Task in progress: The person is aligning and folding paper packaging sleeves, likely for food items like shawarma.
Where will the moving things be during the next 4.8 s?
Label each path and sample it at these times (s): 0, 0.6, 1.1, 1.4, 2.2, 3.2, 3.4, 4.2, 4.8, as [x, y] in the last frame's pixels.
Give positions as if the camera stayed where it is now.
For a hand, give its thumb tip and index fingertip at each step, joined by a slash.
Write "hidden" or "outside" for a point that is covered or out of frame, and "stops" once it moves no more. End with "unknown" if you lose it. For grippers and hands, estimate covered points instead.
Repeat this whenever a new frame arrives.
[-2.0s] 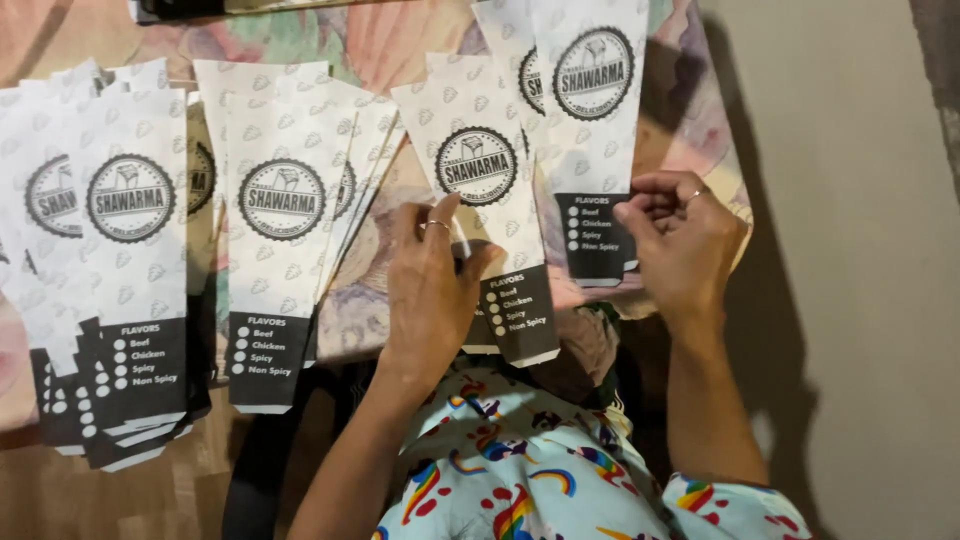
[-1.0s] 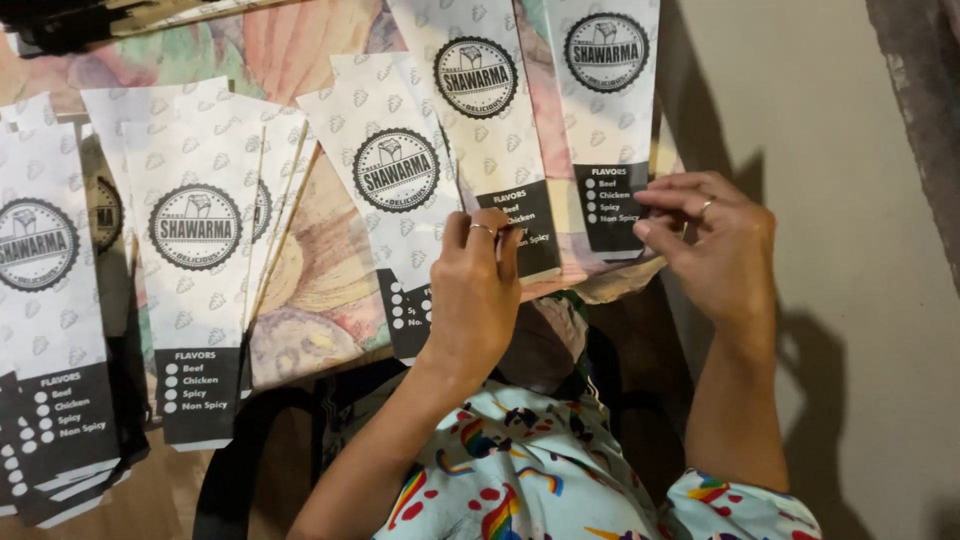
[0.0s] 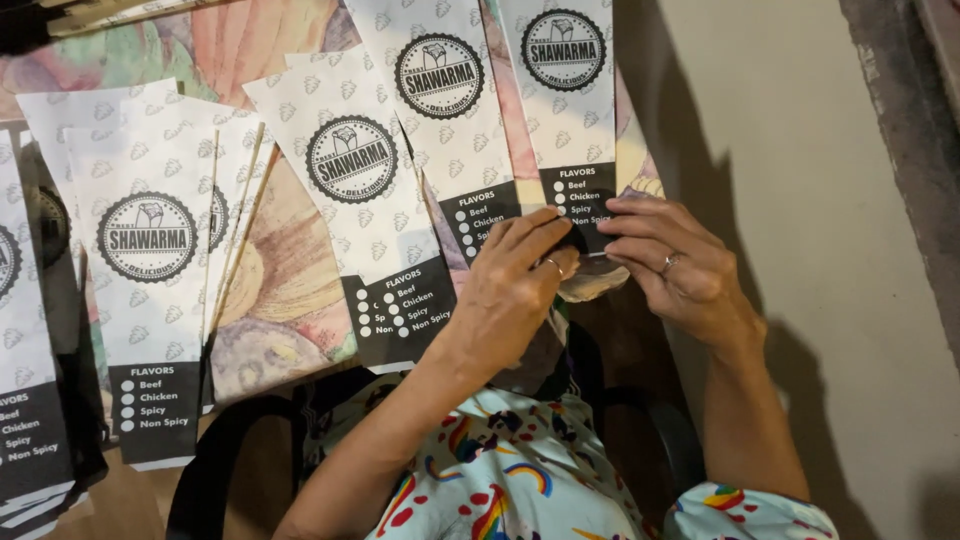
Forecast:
left hand: [580, 259]/[576, 255] [580, 249]/[574, 259] [561, 258]/[574, 253] [560, 258]/[573, 252] [546, 270]/[538, 266] [505, 298]/[495, 281] [511, 292]/[477, 248] [484, 291]/[489, 238] [493, 299]/[491, 242]
right hand: [601, 249]/[603, 250] [604, 239]/[610, 243] [609, 239]/[608, 227] [593, 215]/[614, 178] [623, 182]/[641, 156] [515, 286]/[509, 277] [530, 251]/[528, 219] [544, 251]/[529, 216] [523, 240]/[515, 185]

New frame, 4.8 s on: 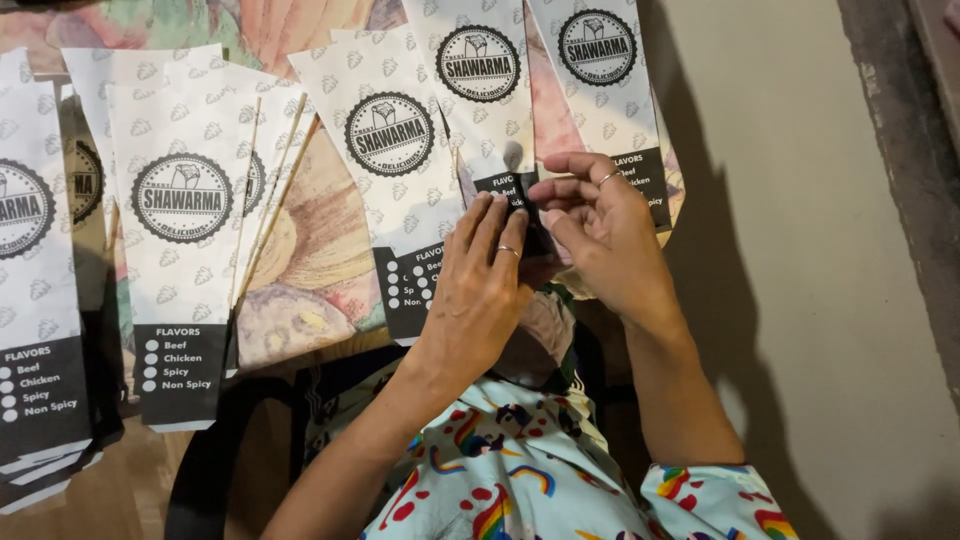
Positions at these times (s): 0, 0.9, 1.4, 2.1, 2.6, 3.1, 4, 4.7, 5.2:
white and black shawarma paper sleeve: [609, 93] [609, 93] [609, 93] [609, 93] [609, 93] [609, 93] [609, 93] [621, 94] [638, 103]
white and black shawarma paper sleeve: [489, 112] [490, 103] [514, 115] [516, 113] [518, 113] [521, 111] [521, 109] [534, 103] [580, 98]
left hand: [515, 274]/[519, 215] [536, 278]/[521, 221] [539, 276]/[538, 263] [537, 256]/[530, 264] [514, 258]/[522, 257] [566, 248]/[565, 216] [532, 261]/[523, 188] [564, 204]/[497, 133] [556, 181]/[524, 156]
right hand: [549, 215]/[545, 162] [535, 203]/[555, 146] [565, 204]/[561, 197] [550, 252]/[556, 255] [572, 252]/[568, 250] [618, 219]/[663, 179] [568, 221]/[596, 201] [614, 198]/[676, 171] [660, 179]/[680, 166]

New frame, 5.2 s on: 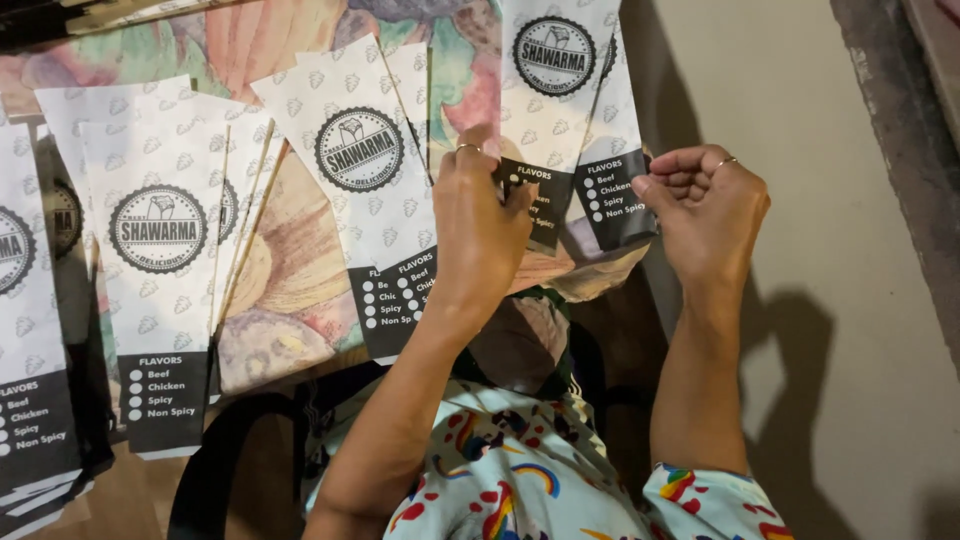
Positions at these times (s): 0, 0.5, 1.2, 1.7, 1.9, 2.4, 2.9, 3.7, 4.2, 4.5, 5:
white and black shawarma paper sleeve: [546, 102] [527, 108] stops
white and black shawarma paper sleeve: [375, 195] [375, 195] [388, 186] [443, 131] [462, 130] [456, 133] [443, 139] stops
white and black shawarma paper sleeve: hidden hidden hidden [370, 190] [378, 186] [379, 184] [379, 192] [379, 192] [379, 192] [384, 194] [370, 171]
left hand: [527, 187]/[494, 163] [543, 218]/[529, 174] [406, 258]/[333, 211] [414, 248]/[359, 197] [446, 274]/[438, 215] [419, 257]/[391, 200] [397, 254]/[404, 261] [477, 278]/[480, 286] [453, 290]/[451, 287] [402, 361]/[397, 336] [398, 317]/[394, 313]
right hand: [637, 178]/[657, 164] [639, 177]/[656, 168] [427, 286]/[467, 257] [483, 224]/[508, 213] [493, 215]/[513, 213] [491, 219]/[506, 220] [490, 283]/[488, 287] [494, 272]/[504, 274] [511, 269]/[504, 271] [439, 352]/[436, 329] [433, 307]/[426, 302]

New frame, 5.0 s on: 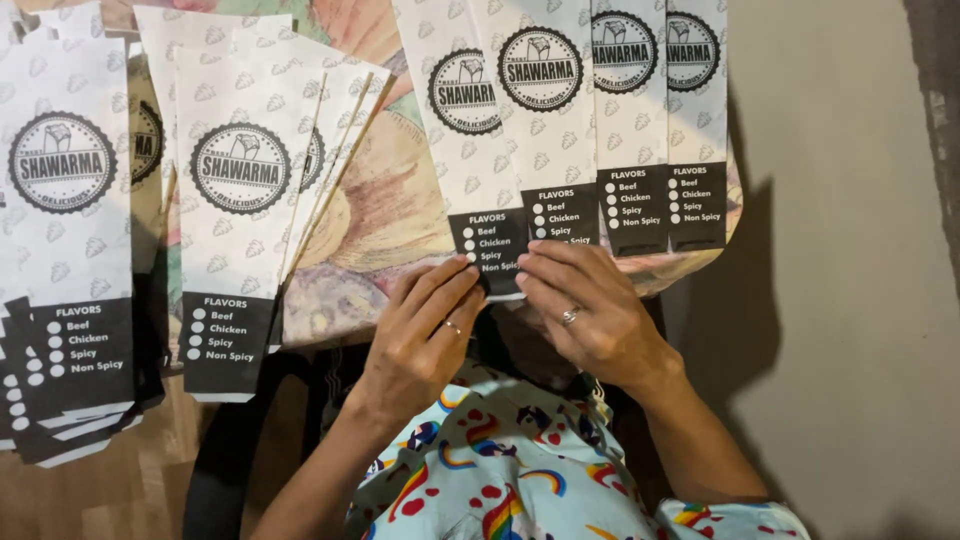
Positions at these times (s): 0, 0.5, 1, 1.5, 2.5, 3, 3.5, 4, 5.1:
stack of shawarma paper sleeves: [240, 214] [240, 214] [240, 214] [240, 214] [240, 214] [241, 217] [115, 214] [73, 231] [73, 231]
white and black shawarma paper sleeve: hidden hidden hidden hidden hidden hidden [14, 190] [12, 228] [380, 164]
left hand: [490, 294]/[486, 290] [491, 293]/[489, 296] [491, 289]/[487, 291] [495, 291]/[491, 295] [455, 291]/[478, 282] [309, 259]/[174, 232] [41, 260]/outside [2, 293]/outside [430, 322]/[420, 319]
right hand: [526, 289]/[519, 284] [529, 303]/[516, 295] [532, 295]/[516, 290] [527, 289]/[517, 291] [526, 279]/[515, 279] [530, 281]/[510, 277] [522, 284]/[508, 280] [527, 285]/[508, 282] [432, 328]/[434, 322]

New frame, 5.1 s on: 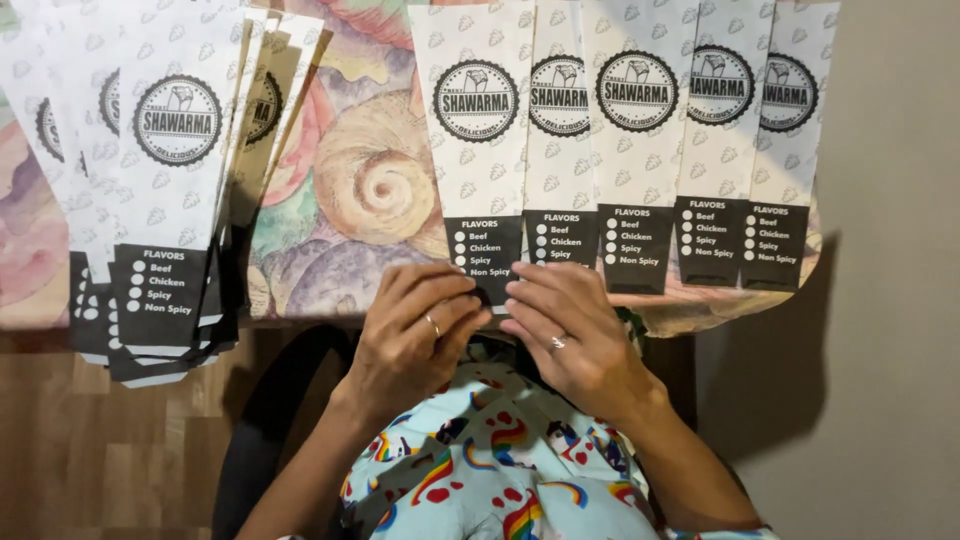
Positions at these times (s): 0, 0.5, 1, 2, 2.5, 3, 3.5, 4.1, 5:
white and black shawarma paper sleeve: [170, 168] [170, 168] [170, 168] [151, 177] [400, 151] [407, 155] [401, 157] stops
left hand: [492, 311]/[483, 306] [478, 295]/[473, 298] [446, 294]/[462, 298] [95, 241]/[72, 246] [412, 232]/[394, 193] [397, 242]/[382, 229] [390, 311]/[399, 311] [406, 295]/[396, 303] [177, 226]/[112, 238]
right hand: [493, 316]/[498, 310] [491, 297]/[499, 302] [502, 299]/[498, 299] [507, 305]/[483, 296] [489, 306]/[488, 291] [463, 314]/[469, 295] [417, 314]/[421, 313] [424, 295]/[435, 301] [428, 300]/[431, 308]

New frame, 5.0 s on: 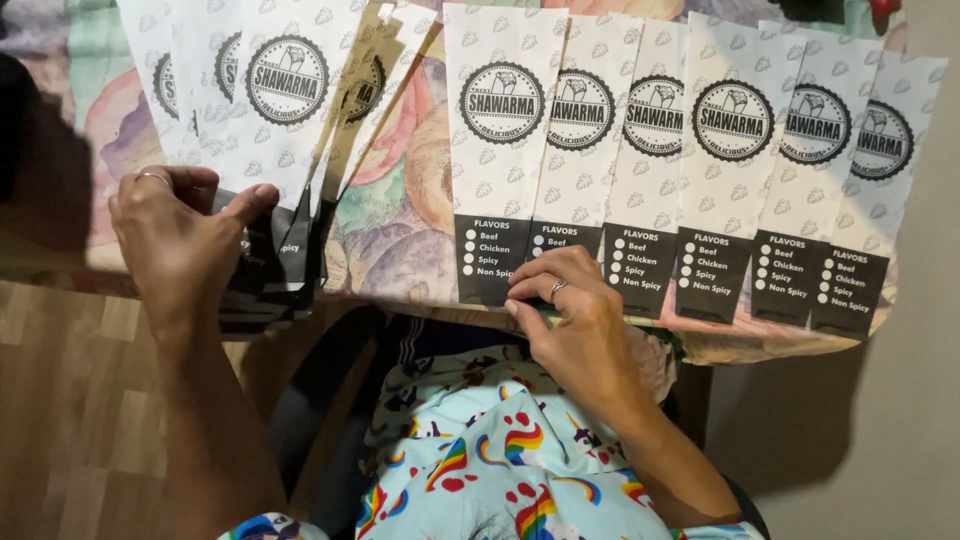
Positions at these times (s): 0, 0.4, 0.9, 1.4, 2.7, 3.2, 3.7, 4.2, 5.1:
white and black shawarma paper sleeve: [273, 132] [274, 129] [276, 127] [186, 107] [415, 130] [416, 130] [421, 135] [421, 139] [428, 135]
left hand: [270, 188]/[210, 191] [207, 163]/[188, 180] [298, 180]/[196, 159] [156, 158]/[148, 150] [412, 270]/[418, 256] [392, 284]/[410, 280] [406, 280]/[407, 280] [406, 274]/[405, 277] [251, 193]/[177, 166]
right hand: [509, 294]/[512, 302] [511, 297]/[508, 287] [513, 297]/[509, 287] [512, 300]/[506, 285] [422, 292]/[424, 277] [421, 292]/[424, 285] [426, 289]/[436, 290] [436, 282]/[443, 286] [443, 279]/[442, 278]

